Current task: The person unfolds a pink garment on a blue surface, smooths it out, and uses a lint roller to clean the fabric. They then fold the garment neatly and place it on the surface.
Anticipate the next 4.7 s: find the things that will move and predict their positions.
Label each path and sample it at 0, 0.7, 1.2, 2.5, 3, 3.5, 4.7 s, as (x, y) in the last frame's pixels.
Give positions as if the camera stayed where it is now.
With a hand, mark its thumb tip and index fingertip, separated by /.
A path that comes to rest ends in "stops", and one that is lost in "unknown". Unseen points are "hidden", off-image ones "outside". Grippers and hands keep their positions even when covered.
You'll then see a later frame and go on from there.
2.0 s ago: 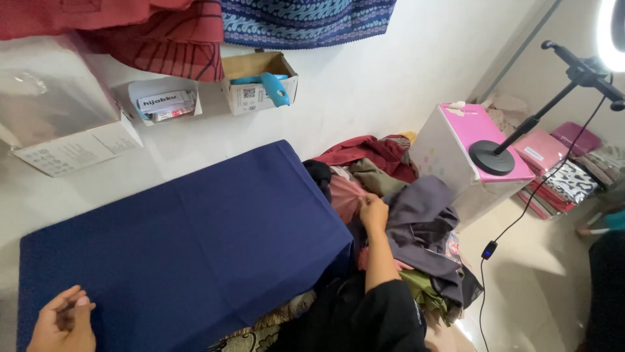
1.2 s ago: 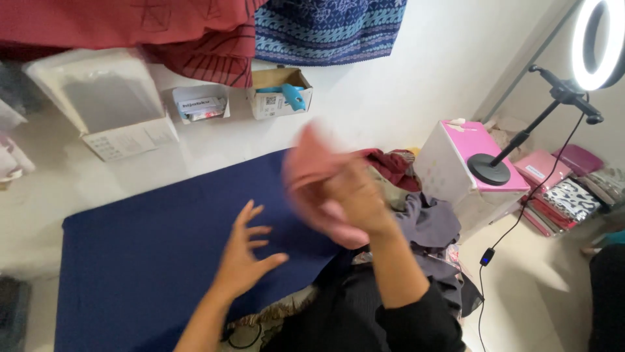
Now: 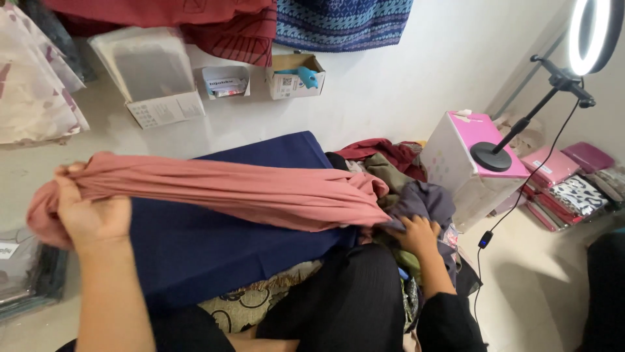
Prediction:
pink fabric garment: (234, 191) (236, 212) (229, 184) (228, 223) (234, 227) (229, 232) (193, 237)
left hand: (56, 173)/(63, 173) (42, 195)/(52, 192) (50, 205)/(63, 207) (175, 263)/(175, 259) (178, 266)/(172, 260) (278, 238)/(283, 222) (0, 198)/(0, 194)
right hand: (389, 231)/(400, 217) (409, 197)/(400, 194) (346, 182)/(339, 172) (335, 229)/(344, 209) (297, 236)/(303, 237) (307, 250)/(303, 247) (289, 189)/(282, 170)

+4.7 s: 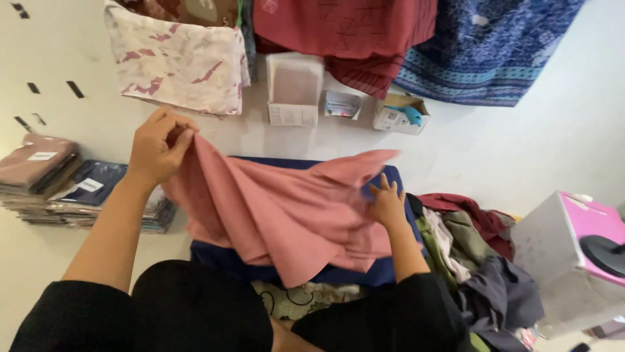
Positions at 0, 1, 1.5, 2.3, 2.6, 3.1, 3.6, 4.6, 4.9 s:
pink fabric garment: (283, 213) (266, 210) (277, 205) (291, 237) (292, 229) (276, 200) (268, 209) (274, 219) (270, 218)
left hand: (194, 135)/(196, 133) (165, 138)/(164, 135) (195, 158)/(191, 159) (323, 211)/(321, 200) (300, 167)/(299, 169) (199, 111)/(192, 107) (176, 135)/(171, 139) (185, 179)/(181, 180) (185, 176)/(181, 178)
right hand: (370, 206)/(369, 188) (269, 221)/(267, 219) (361, 170)/(362, 172) (333, 196)/(331, 194) (316, 228)/(320, 204) (418, 225)/(405, 214) (393, 182)/(395, 180) (292, 259)/(297, 261) (313, 233)/(314, 240)

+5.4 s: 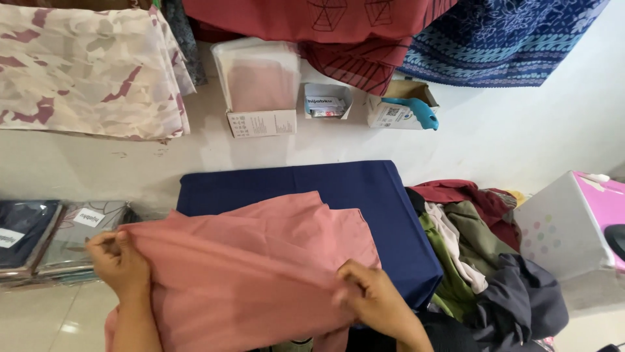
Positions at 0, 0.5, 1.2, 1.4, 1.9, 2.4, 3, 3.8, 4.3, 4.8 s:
pink fabric garment: (252, 276) (251, 270) (246, 261) (242, 258) (236, 260) (247, 265) (240, 347) outside outside outside
left hand: (121, 231)/(114, 236) (100, 241)/(93, 243) (97, 240)/(93, 245) (93, 241)/(87, 245) (84, 248)/(81, 250) (80, 244)/(77, 250) (372, 302)/(359, 251) (349, 304)/(342, 293) (129, 291)/(135, 292) unknown
right hand: (344, 300)/(340, 287) (403, 306)/(394, 305) (368, 213)/(362, 217) (361, 220)/(360, 217) (350, 216)/(354, 206) (396, 219)/(391, 220) (379, 276)/(373, 274) (306, 314)/(307, 289) outside outside/(226, 346)

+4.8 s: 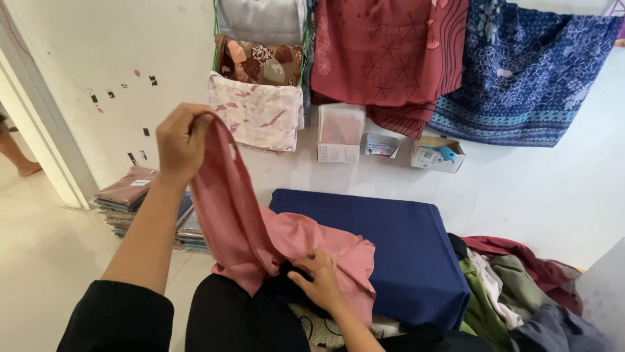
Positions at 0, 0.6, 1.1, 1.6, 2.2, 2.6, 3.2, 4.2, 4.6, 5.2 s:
pink fabric garment: (269, 235) (266, 233) (258, 226) (296, 265) (278, 269) (276, 256) (273, 277) (271, 280) (276, 269) (299, 250)
left hand: (213, 113)/(213, 113) (216, 112)/(214, 113) (207, 136)/(204, 136) (219, 135)/(220, 136) (163, 137)/(165, 143) (176, 143)/(176, 148) (170, 149)/(173, 151) (152, 154)/(155, 157) (166, 156)/(166, 159) (202, 158)/(202, 161)
right hand: (292, 276)/(294, 263) (276, 264)/(277, 258) (364, 229)/(356, 228) (382, 296)/(378, 285) (383, 300)/(386, 299) (377, 292)/(366, 287) (298, 323)/(294, 313) (319, 329)/(323, 323) (395, 287)/(405, 299) (436, 252)/(441, 244)

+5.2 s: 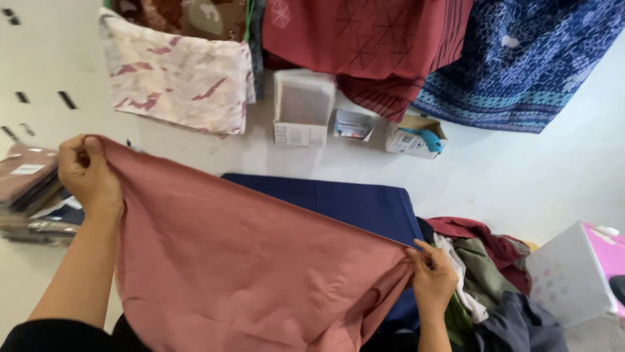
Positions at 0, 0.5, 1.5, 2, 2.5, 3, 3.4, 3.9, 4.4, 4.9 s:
pink fabric garment: (249, 266) (271, 254) (283, 246) (285, 260) (286, 263) (299, 250) (294, 261) (289, 255) (286, 258) (285, 259)
left hand: (92, 138)/(94, 143) (154, 195)/(156, 193) (316, 244)/(315, 245) (255, 212)/(255, 210) (199, 192)/(199, 195) (206, 197)/(204, 200) (207, 205)/(204, 209) (207, 200)/(205, 201) (204, 200)/(202, 200) (199, 202)/(198, 202)
right hand: (410, 252)/(416, 243) (396, 231)/(394, 230) (336, 249)/(333, 248) (354, 270)/(341, 252) (430, 268)/(418, 249) (424, 201)/(436, 197) (404, 225)/(407, 216) (269, 278)/(275, 260) (318, 316)/(319, 316) (279, 304)/(279, 280)

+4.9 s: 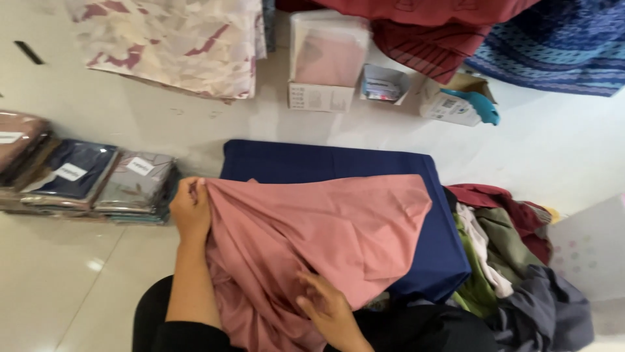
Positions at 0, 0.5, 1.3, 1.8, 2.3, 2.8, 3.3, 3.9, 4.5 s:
pink fabric garment: (303, 249) (306, 251) (299, 252) (309, 262) (296, 233) (299, 239) (298, 239) (301, 253) (302, 253)
left hand: (202, 183)/(200, 183) (202, 182)/(201, 183) (213, 186)/(211, 183) (193, 189)/(190, 189) (192, 184)/(189, 187) (183, 183)/(183, 189) (189, 186)/(190, 193) (192, 186)/(192, 193) (193, 189)/(191, 194)
right hand: (300, 301)/(298, 273) (280, 285)/(283, 277) (357, 286)/(352, 292) (429, 327)/(417, 319) (402, 206)/(424, 193) (432, 246)/(431, 228) (418, 201)/(419, 200) (417, 263)/(419, 260) (421, 250)/(419, 248)

